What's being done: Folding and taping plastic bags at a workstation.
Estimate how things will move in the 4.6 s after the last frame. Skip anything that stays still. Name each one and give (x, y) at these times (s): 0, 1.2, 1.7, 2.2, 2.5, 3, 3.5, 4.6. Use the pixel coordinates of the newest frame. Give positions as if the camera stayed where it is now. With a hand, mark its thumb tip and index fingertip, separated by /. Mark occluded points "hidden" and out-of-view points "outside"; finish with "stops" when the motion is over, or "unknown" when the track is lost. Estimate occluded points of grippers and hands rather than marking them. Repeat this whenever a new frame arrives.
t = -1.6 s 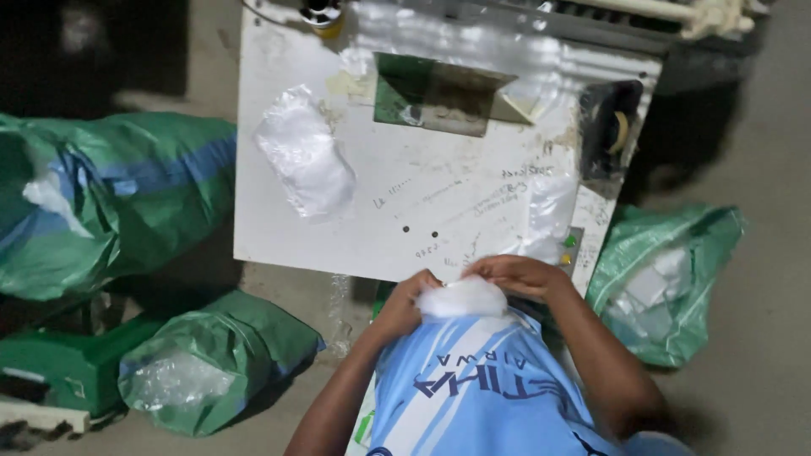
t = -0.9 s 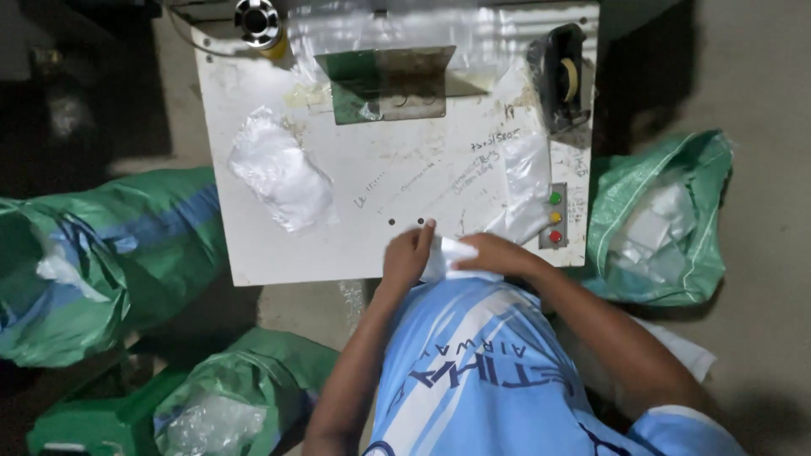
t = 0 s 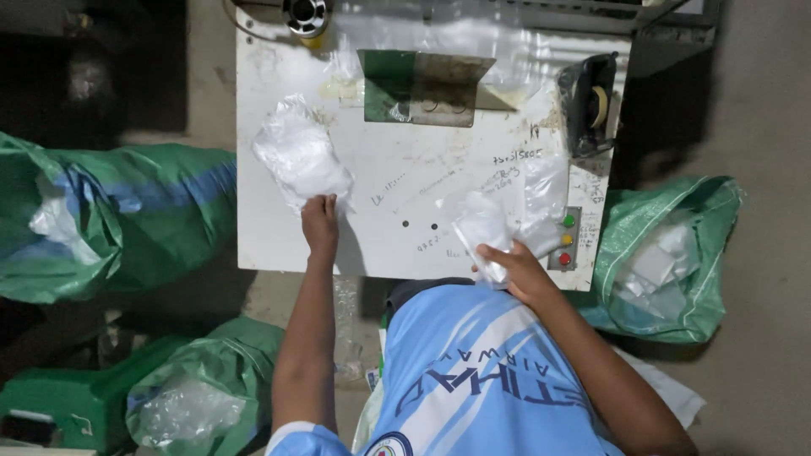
white plastic bag bundle: (484, 233) (447, 230) (447, 227) (472, 223) (461, 217) (462, 222) (455, 238) (459, 256)
left hand: (332, 192)/(330, 204) (420, 211)/(418, 214) (433, 200)/(433, 205) (464, 202)/(459, 206) (494, 214)/(491, 218) (456, 245)/(456, 216) (449, 229)/(448, 215) (448, 240)/(442, 238)
right hand: (476, 250)/(477, 241) (446, 235)/(451, 221) (461, 235)/(450, 216) (475, 213)/(471, 207) (471, 224)/(468, 234) (465, 228)/(474, 214) (457, 265)/(458, 249) (463, 238)/(466, 229)

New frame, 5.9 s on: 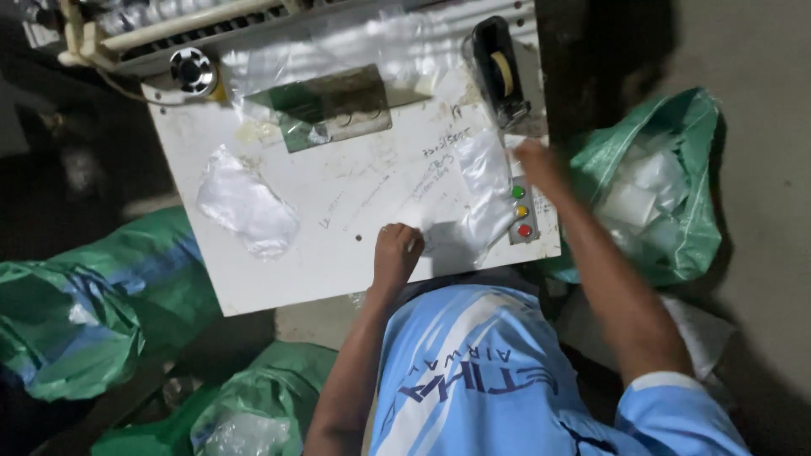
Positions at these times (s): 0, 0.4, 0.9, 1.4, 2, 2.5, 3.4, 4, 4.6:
white plastic bag bundle: (437, 237) (453, 241) (626, 237) hidden hidden hidden hidden hidden hidden
white plastic bag bundle: (488, 220) (488, 220) (488, 220) (427, 237) (411, 239) (431, 258) (416, 264) (411, 259) (397, 201)
left hand: (419, 238)/(418, 239) (450, 239)/(441, 241) (443, 211)/(439, 218) (411, 236)/(404, 237) (407, 232)/(398, 209) (424, 256)/(420, 241) (406, 255)/(406, 247) (408, 251)/(398, 244) (386, 218)/(378, 220)
right hand: (515, 159)/(514, 164) (449, 235)/(463, 242) (611, 245)/(625, 233) (429, 222)/(428, 216) (422, 283)/(417, 261) (439, 257)/(432, 218) (415, 257)/(416, 244) (411, 243)/(411, 229) (511, 104)/(528, 117)

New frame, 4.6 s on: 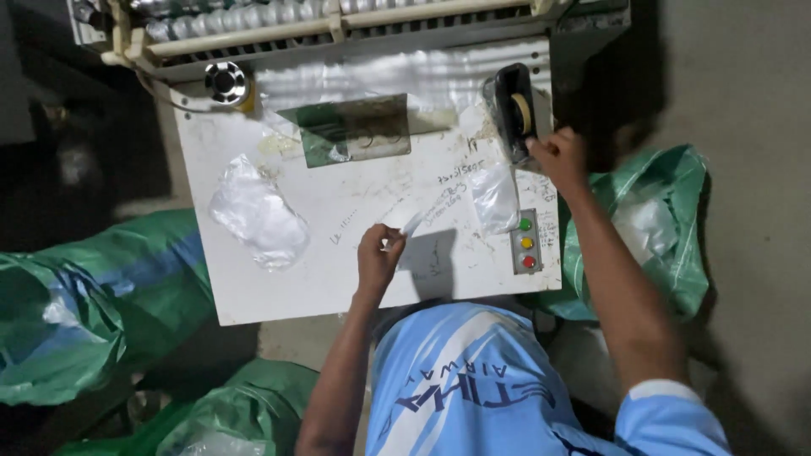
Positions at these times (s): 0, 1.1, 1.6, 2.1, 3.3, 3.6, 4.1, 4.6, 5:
white plastic bag bundle: (416, 222) (454, 251) (624, 232) hidden hidden hidden hidden hidden hidden
white plastic bag bundle: (493, 199) (493, 199) (493, 199) (486, 186) (458, 179) (475, 197) (488, 203) stops
stack of white plastic bags: hidden hidden hidden hidden (385, 234) (385, 234) (433, 262) (418, 288) (403, 261)
stack of translucent plastic bags: hidden hidden hidden hidden (349, 187) (377, 204) (369, 219) stops
left hand: (404, 237)/(397, 238) (450, 253)/(444, 250) (474, 277)/(469, 264) (337, 228)/(337, 223) (362, 213)/(360, 207) (400, 225)/(373, 190) (438, 235)/(427, 238) (408, 290)/(415, 304) (397, 261)/(364, 248)
right hand: (528, 141)/(543, 155) (455, 243)/(463, 258) (621, 256)/(636, 234) (474, 167)/(476, 159) (454, 194)/(473, 188) (461, 222)/(461, 223) (453, 212)/(439, 225) (438, 288)/(444, 237) (414, 249)/(421, 249)

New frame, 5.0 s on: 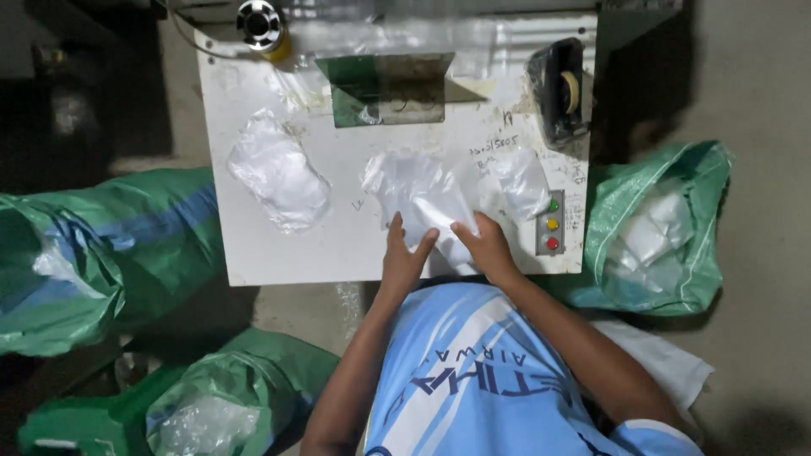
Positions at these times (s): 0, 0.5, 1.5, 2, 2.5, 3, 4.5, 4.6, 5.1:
stack of white plastic bags: (444, 231) (426, 249) (441, 222) (465, 235) (412, 242) (426, 245) (487, 257) (492, 263) (494, 266)
left hand: (437, 230)/(397, 217) (375, 198)/(370, 195) (403, 202)/(404, 199) (300, 200)/(307, 218) (403, 224)/(406, 229) (422, 215)/(420, 223) (468, 242)/(461, 236) (473, 246)/(471, 241) (476, 255)/(471, 248)
right hand: (448, 222)/(454, 223) (452, 261)/(448, 251) (431, 220)/(433, 212) (463, 224)/(466, 218) (408, 238)/(413, 229) (420, 247)/(418, 237) (492, 277)/(481, 259) (491, 259)/(483, 237) (491, 254)/(483, 243)

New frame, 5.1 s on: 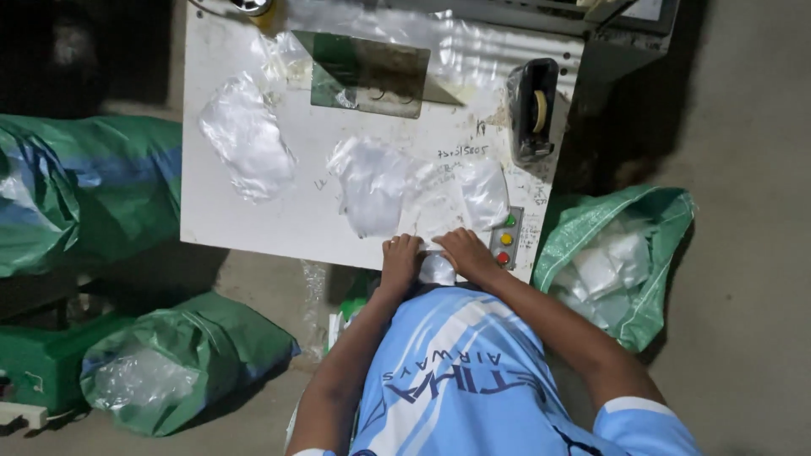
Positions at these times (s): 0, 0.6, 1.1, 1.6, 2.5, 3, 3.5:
stack of white plastic bags: (436, 265) (440, 257) (428, 226) (451, 235) (597, 265) hidden hidden
stack of translucent plastic bags: (371, 186) (371, 186) (371, 186) (371, 186) (371, 186) (372, 181) (393, 194)
left hand: (425, 253)/(422, 245) (430, 245)/(424, 244) (419, 231)/(417, 229) (442, 244)/(441, 248) (392, 237)/(392, 239) (337, 169)/(314, 163) (367, 183)/(359, 181)
right hand: (439, 254)/(434, 241) (452, 239)/(448, 225) (541, 139)/(551, 152) (487, 204)/(480, 197) (587, 273)/(610, 267) (408, 198)/(420, 166) (419, 193)/(420, 191)

